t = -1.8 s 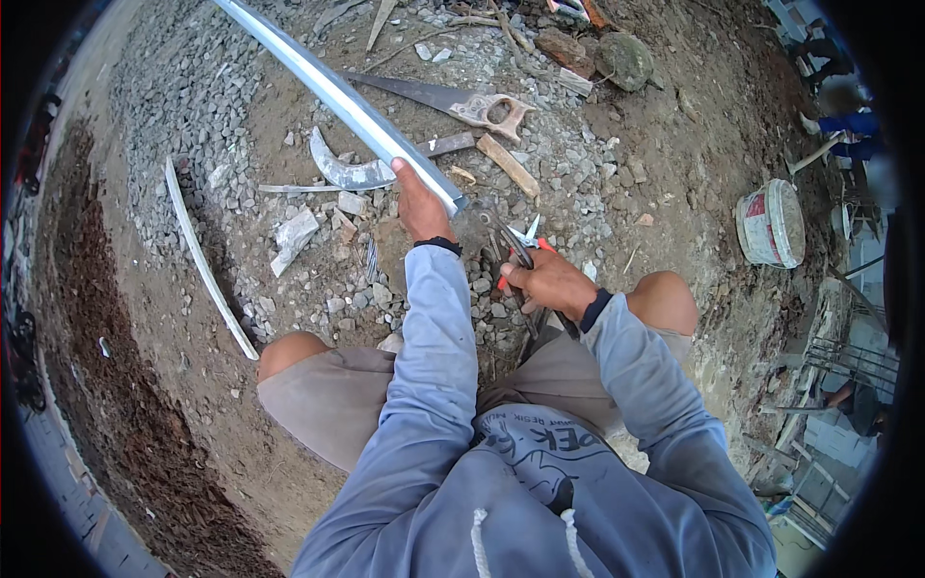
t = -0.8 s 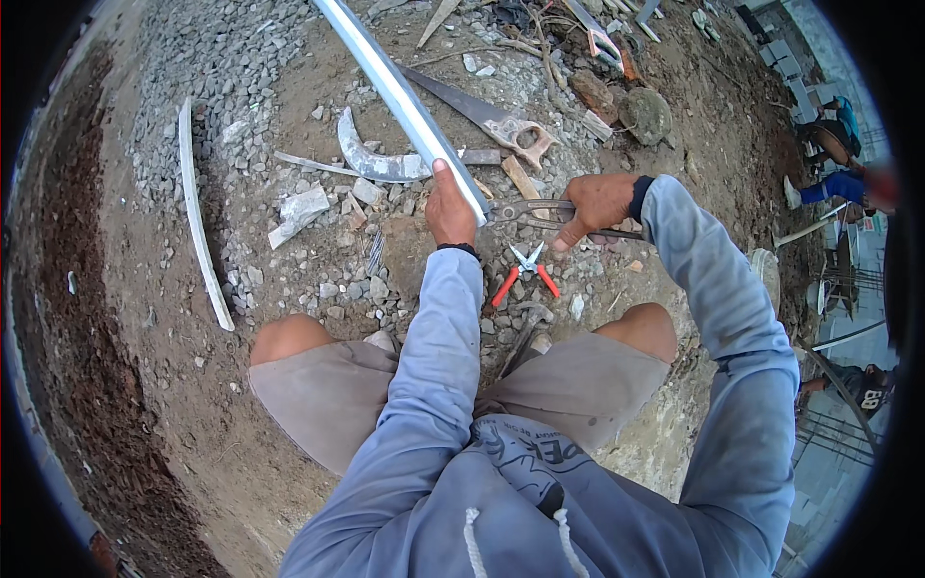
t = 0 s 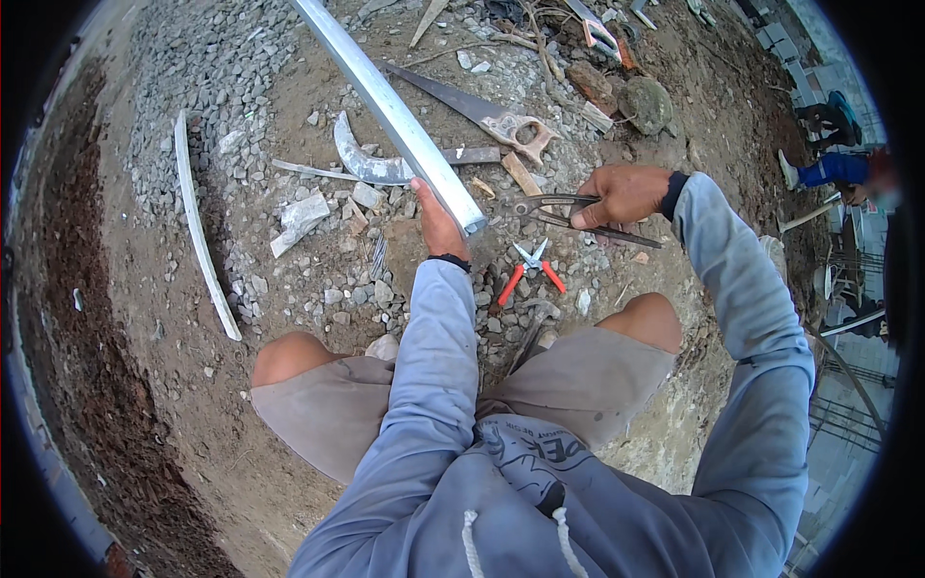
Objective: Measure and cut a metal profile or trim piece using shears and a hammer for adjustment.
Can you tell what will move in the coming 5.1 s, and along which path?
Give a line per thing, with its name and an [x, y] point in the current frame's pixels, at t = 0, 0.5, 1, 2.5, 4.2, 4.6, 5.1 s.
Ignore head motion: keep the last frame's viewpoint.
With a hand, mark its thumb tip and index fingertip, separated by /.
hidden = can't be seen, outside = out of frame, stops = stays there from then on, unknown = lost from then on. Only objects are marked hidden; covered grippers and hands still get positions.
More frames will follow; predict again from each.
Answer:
dark long-handled pincers: [569, 214] [569, 221] hidden hidden hidden hidden [587, 255]
short flat wooden stick: [523, 176] [523, 176] [517, 195] [529, 231] [529, 226] [515, 219] [500, 213]
left hand: [408, 183]/[435, 170] [411, 197]/[437, 195] [417, 216]/[444, 213] [424, 183]/[463, 175] [427, 174]/[462, 168] [425, 178]/[461, 173] [425, 184]/[459, 180]
right hand: [574, 221]/[588, 226] [578, 238]/[584, 232] [537, 217]/[543, 195] [551, 251]/[550, 227] [554, 246]/[539, 221] [530, 232]/[531, 213] [516, 215]/[515, 199]

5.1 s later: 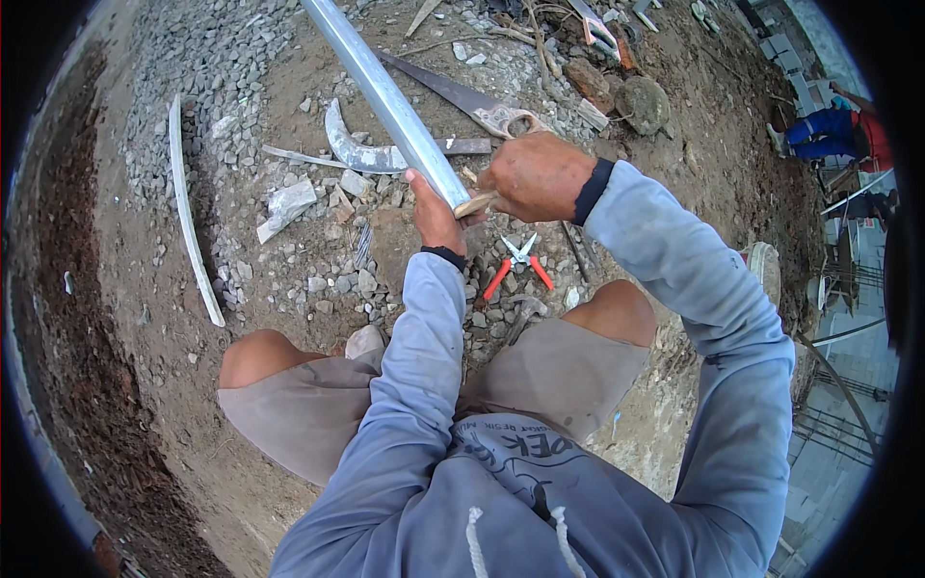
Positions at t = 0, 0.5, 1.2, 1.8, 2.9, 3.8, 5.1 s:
long silver metal profile: [387, 98] [381, 93] [376, 82] [383, 77] [335, 32] [338, 33] [395, 13]
short flat wooden stick: [484, 201] [470, 211] [479, 203] [488, 197] [462, 229] [475, 232] [536, 204]
left hand: [411, 171]/[446, 169] [403, 176]/[437, 169] [406, 174]/[442, 172] [448, 183]/[442, 197] [440, 206]/[408, 228] [450, 208]/[421, 233] [511, 176]/[496, 205]
right hand: [502, 205]/[502, 188] [501, 213]/[495, 205] [500, 201]/[495, 189] [502, 201]/[505, 192] [489, 232]/[487, 225] [498, 234]/[498, 230] [556, 206]/[553, 202]

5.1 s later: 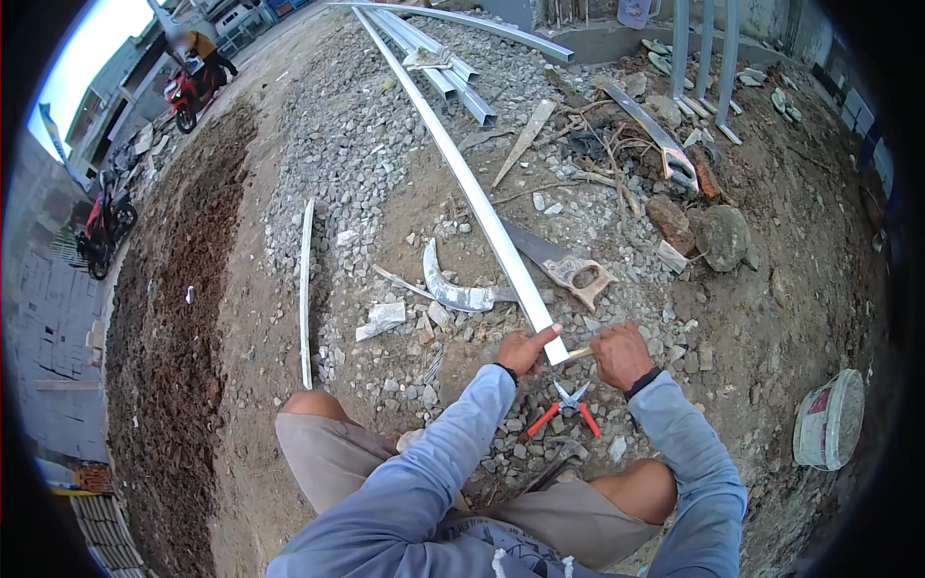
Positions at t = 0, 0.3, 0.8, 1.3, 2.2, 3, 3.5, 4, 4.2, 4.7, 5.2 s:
long silver metal profile: [465, 173] [462, 182] [512, 177] [543, 156] [543, 194] [504, 246] [498, 225] [504, 215] [436, 116] stops
short flat wooden stick: [584, 353] [571, 362] [638, 355] [698, 321] hidden [611, 386] [622, 380] [620, 376] [629, 375] stops
left hand: [558, 326]/[549, 351] [542, 326]/[532, 355] [612, 328]/[603, 352] [661, 292]/[653, 327] [645, 337]/[636, 360] [559, 364]/[562, 383] [548, 363]/[547, 379] [473, 283]/[469, 291] [466, 253]/[455, 251] [476, 224]/[463, 216] [480, 235]/[464, 229]
right hand: [603, 356]/[601, 352] [594, 367]/[590, 362] [654, 357]/[644, 349] [713, 328]/[697, 317] [672, 366]/[664, 356] [604, 401]/[593, 390] [603, 399]/[599, 390] [636, 379]/[614, 360] [648, 335]/[646, 315] [602, 154]/[614, 151] [516, 51]/[530, 43]

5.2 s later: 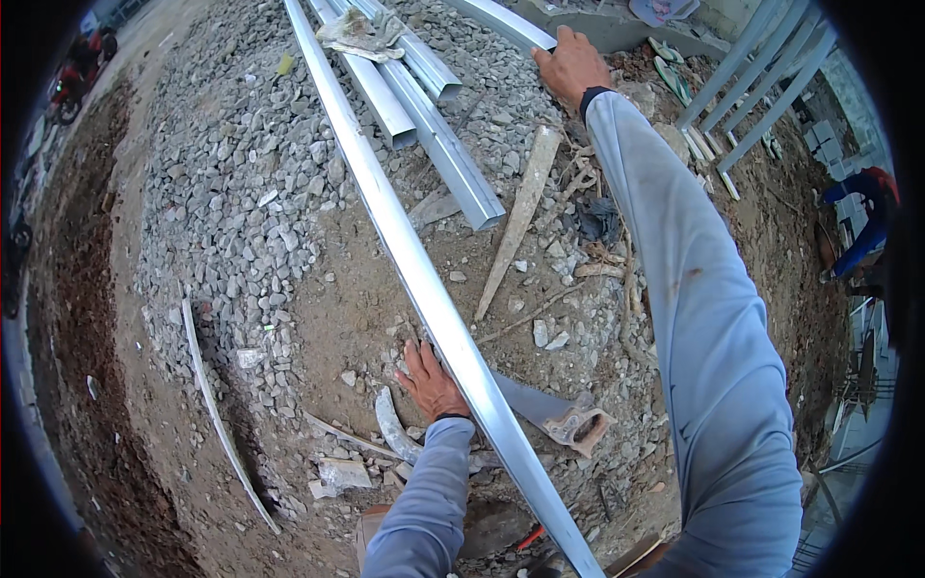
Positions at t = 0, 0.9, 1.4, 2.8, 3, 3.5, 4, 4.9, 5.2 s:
long silver metal profile: [405, 253] [405, 253] [405, 253] outside [507, 566] [487, 565] [486, 560] [491, 549] [494, 546]
short flat wooden stick: [640, 559] [640, 559] [640, 559] [575, 560] [535, 559] [514, 531] [514, 529] stops
long silver metal profile: [503, 20] [434, 98] [445, 117] hidden hidden hidden hidden hidden hidden
left hand: [448, 358]/[421, 343] [446, 355]/[425, 339] [448, 358]/[426, 342] [531, 554]/[514, 523] [491, 526]/[475, 509] [480, 527]/[469, 512] [481, 523]/[474, 508] [475, 523]/[469, 506] [473, 524]/[467, 506]
right hand: [540, 53]/[563, 43] [556, 235]/[537, 248] [542, 227]/[537, 236] [585, 535]/[587, 530] [549, 533]/[552, 528] [521, 510]/[523, 501] stops

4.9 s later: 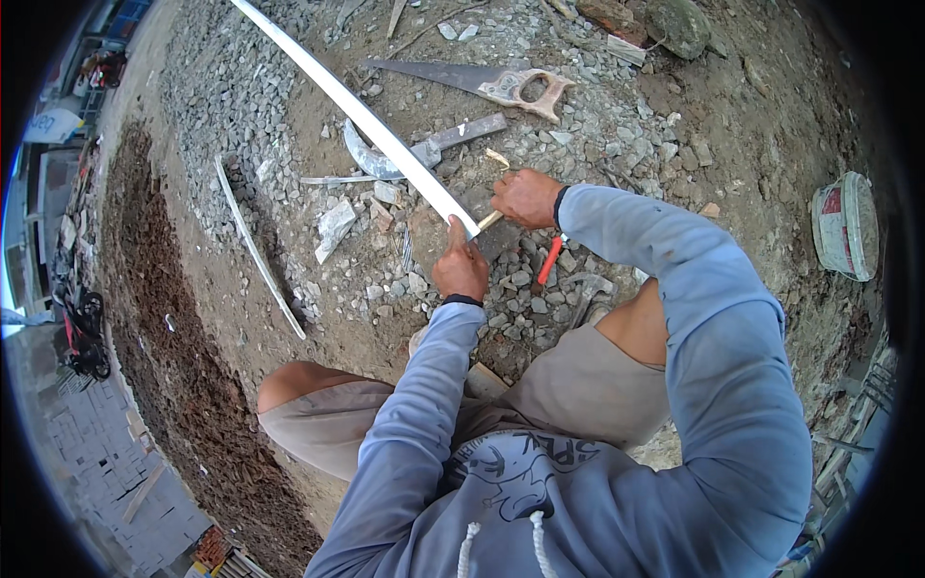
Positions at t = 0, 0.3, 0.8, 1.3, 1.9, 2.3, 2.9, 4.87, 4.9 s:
long silver metal profile: [364, 118] [367, 106] [390, 128] [369, 162] [353, 152] [372, 159] [335, 188] [307, 165] [309, 169]
left hand: [471, 246]/[452, 217] [470, 249]/[450, 218] [469, 246]/[452, 215] [479, 242]/[462, 212] [483, 239]/[461, 211] [485, 239]/[462, 212] [496, 233]/[468, 207] [487, 224]/[483, 234] [484, 225]/[482, 235]

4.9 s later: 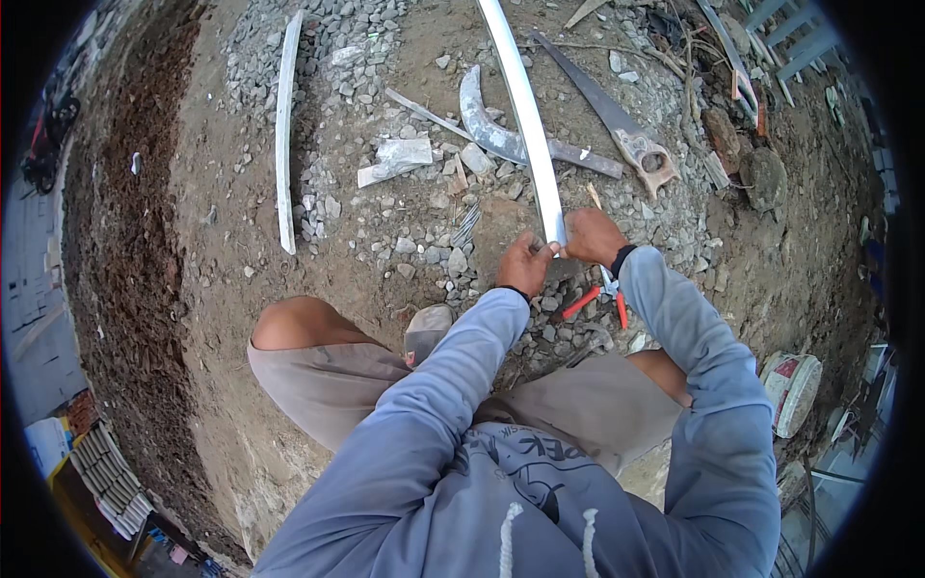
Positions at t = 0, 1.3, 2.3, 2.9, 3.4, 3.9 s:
long silver metal profile: [529, 123] [537, 140] [522, 104] [519, 70] [528, 72] [538, 79]
small steel nail: hidden [476, 217] [542, 208] [554, 239] stops
left hand: [549, 244]/[538, 250] [480, 228]/[473, 212] [540, 218]/[540, 206] [550, 241]/[552, 236] stops
right hand: [565, 252]/[573, 237] [569, 245]/[568, 239] [556, 254]/[567, 249] [556, 256]/[568, 264] [554, 255]/[566, 263] [554, 252]/[559, 253]

